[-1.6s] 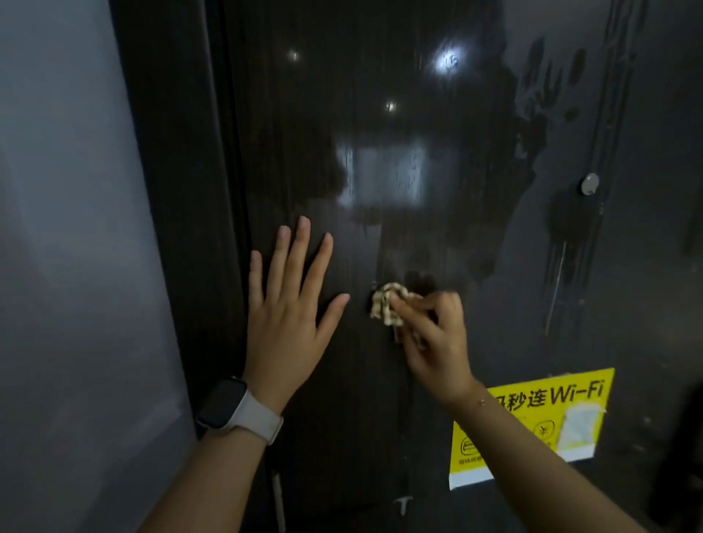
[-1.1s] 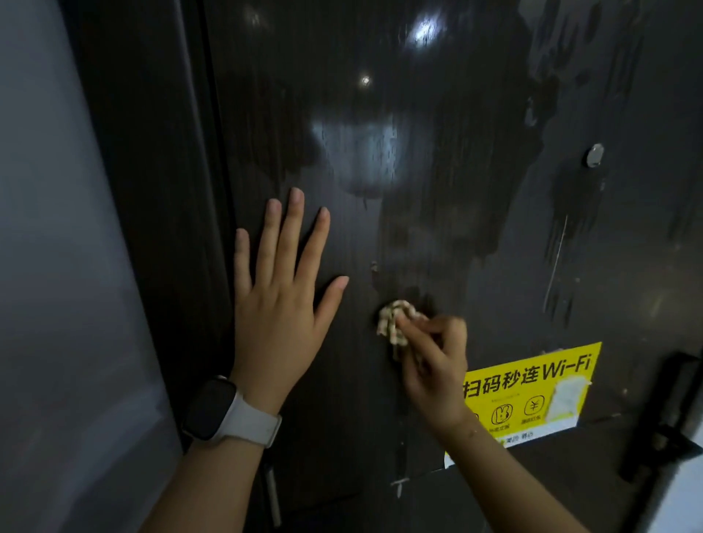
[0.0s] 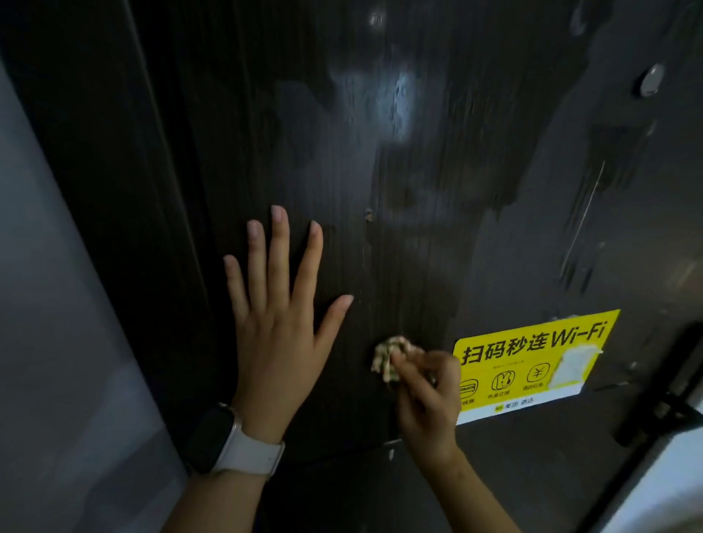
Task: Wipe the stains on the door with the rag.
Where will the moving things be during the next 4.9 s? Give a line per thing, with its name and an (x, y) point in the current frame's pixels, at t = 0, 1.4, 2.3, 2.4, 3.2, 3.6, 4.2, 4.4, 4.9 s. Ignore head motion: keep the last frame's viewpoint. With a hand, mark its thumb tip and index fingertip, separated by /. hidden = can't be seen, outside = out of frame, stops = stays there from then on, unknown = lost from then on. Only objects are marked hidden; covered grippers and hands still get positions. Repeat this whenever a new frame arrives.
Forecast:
beige checkered rag: (391, 358) (330, 293) (333, 97) (263, 179) (184, 18) (248, 378) (266, 411) (272, 437) (280, 472)
left hand: (344, 289)/(306, 221) (236, 298)/(148, 240) (209, 306)/(157, 242) (208, 306)/(154, 242) (217, 314)/(162, 243) (200, 333)/(163, 270) (226, 361)/(179, 308) (226, 360)/(181, 307) (245, 405)/(202, 355)
right hand: (409, 366)/(400, 340) (347, 300)/(337, 281) (348, 115)/(339, 84) (289, 196)/(270, 165) (215, 25)/outside (264, 380)/(247, 360) (276, 411)/(267, 392) (279, 436)/(275, 423) (288, 471)/(287, 461)

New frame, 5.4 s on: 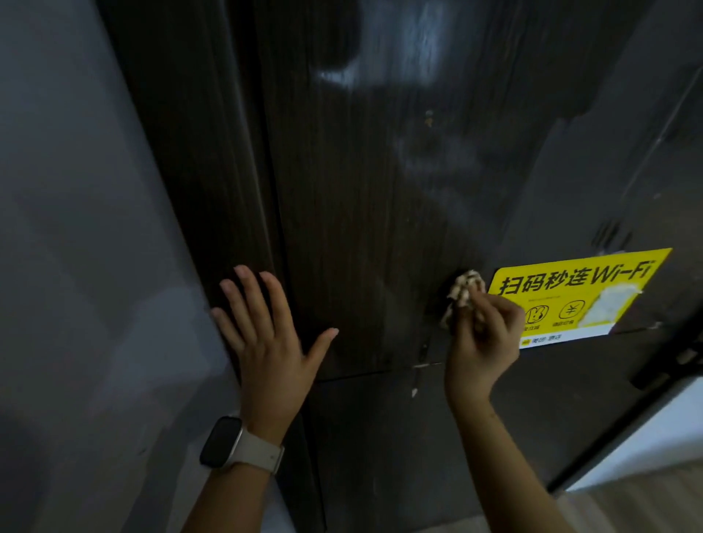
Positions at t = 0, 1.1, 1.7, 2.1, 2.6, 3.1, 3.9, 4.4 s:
beige checkered rag: (464, 296) (456, 355) (386, 376) (388, 377) (467, 313) (420, 267) (503, 244) (643, 229)
left hand: (334, 322)/(258, 269) (333, 321)/(256, 269) (334, 320)/(255, 270) (334, 319)/(254, 271) (334, 319)/(255, 269) (333, 320)/(257, 269) (445, 300)/(442, 225) (544, 263)/(508, 191)
right hand: (464, 304)/(471, 290) (454, 359)/(458, 349) (392, 386)/(387, 376) (390, 384)/(392, 376) (468, 317)/(468, 315) (426, 282)/(426, 260) (508, 247)/(506, 246) (647, 234)/(648, 224)

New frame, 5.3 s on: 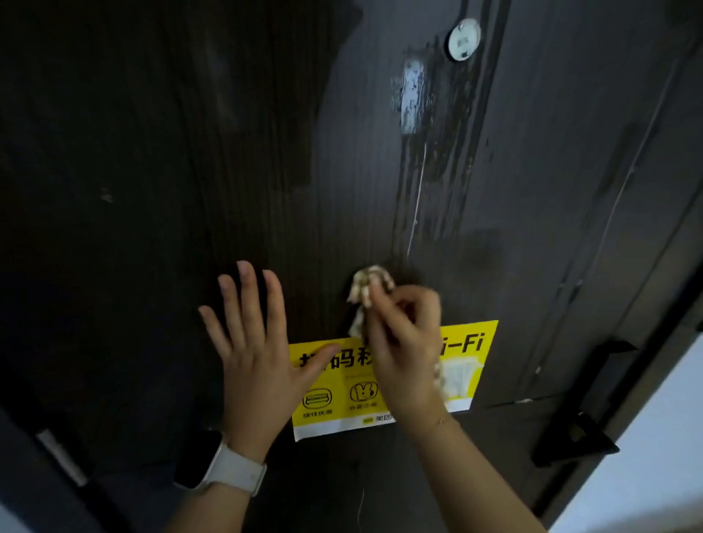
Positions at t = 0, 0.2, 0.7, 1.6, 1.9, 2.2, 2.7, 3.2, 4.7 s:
beige checkered rag: (368, 291) (430, 262) (393, 294) (406, 250) (442, 131) (460, 241) (396, 283) (324, 313) (340, 80)
left hand: (340, 338)/(262, 266) (340, 340)/(264, 268) (340, 338)/(264, 266) (338, 338)/(265, 268) (336, 339)/(266, 268) (335, 339)/(265, 268) (328, 340)/(265, 268) (252, 263)/(206, 192) (215, 251)/(178, 176)
right hand: (381, 305)/(378, 276) (436, 271)/(437, 248) (398, 297)/(401, 273) (424, 254)/(416, 229) (464, 146)/(449, 112) (483, 240)/(461, 222) (410, 266)/(398, 267) (339, 310)/(323, 293) (366, 107)/(342, 57)

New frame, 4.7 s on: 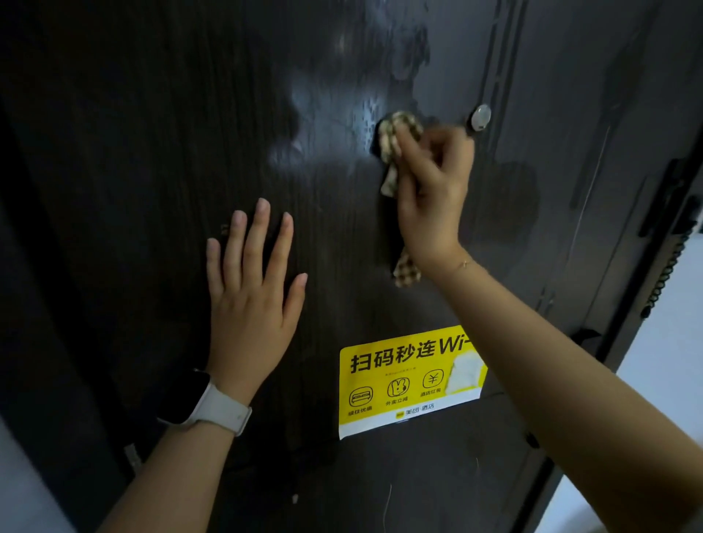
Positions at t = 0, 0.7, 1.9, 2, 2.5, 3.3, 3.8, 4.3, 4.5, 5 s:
beige checkered rag: (397, 143) (473, 152) (465, 102) (465, 102) (454, 121) (433, 131) (431, 50) outside outside outside
left hand: (297, 271)/(277, 213) (413, 160)/(403, 90) (416, 157)/(391, 78) (418, 160)/(393, 80) (414, 165)/(394, 81) (389, 86)/(394, 13) (363, 16)/outside stops
right hand: (414, 161)/(400, 128) (493, 157)/(484, 135) (484, 114)/(470, 94) (487, 113)/(473, 100) (471, 137)/(460, 117) (443, 130)/(436, 124) (441, 63)/(435, 34) outside outside outside

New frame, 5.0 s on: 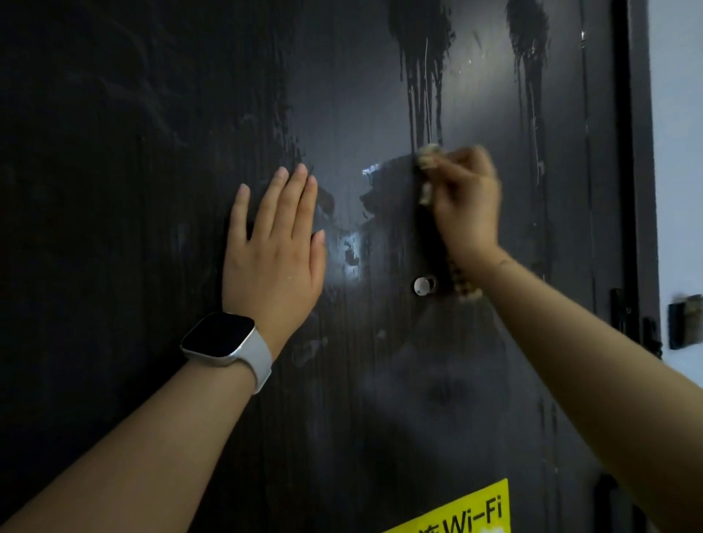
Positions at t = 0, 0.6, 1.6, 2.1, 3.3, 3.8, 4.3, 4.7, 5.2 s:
beige checkered rag: (428, 166) (434, 128) (424, 36) (423, 35) (440, 8) outside outside outside outside
left hand: (315, 226)/(300, 174) (318, 228)/(302, 175) (356, 109)/(344, 54) (352, 104)/(337, 55) (314, 47)/(319, 21) (294, 43)/(288, 2) stops
right hand: (435, 171)/(425, 158) (434, 133)/(430, 136) (435, 49)/(423, 47) (425, 38)/(417, 45) (440, 15)/(436, 24) outside outside outside outside

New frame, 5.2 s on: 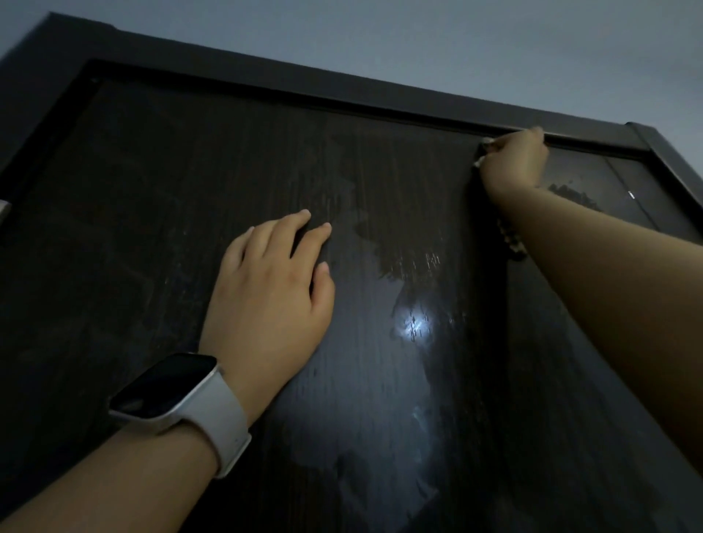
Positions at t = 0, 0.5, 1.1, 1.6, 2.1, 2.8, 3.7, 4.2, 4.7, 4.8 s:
beige checkered rag: (483, 152) (400, 132) (401, 224) (374, 342) (338, 387) (278, 460) (539, 497) outside (630, 312) (619, 291)
left hand: (317, 265)/(315, 229) (319, 266)/(317, 228) (319, 266)/(313, 226) (278, 291)/(273, 245) (273, 289)/(276, 246) (262, 290)/(270, 250) (405, 313)/(395, 270) (575, 305)/(552, 263) (567, 307)/(535, 269) (568, 310)/(535, 269)
right hand: (491, 156)/(496, 152) (400, 142)/(404, 127) (404, 223)/(397, 224) (397, 347)/(370, 341) (365, 395)/(334, 374) (313, 460)/(278, 436) (538, 433)/(498, 395) outside/(692, 310) (654, 321)/(624, 304) (643, 300)/(615, 286)

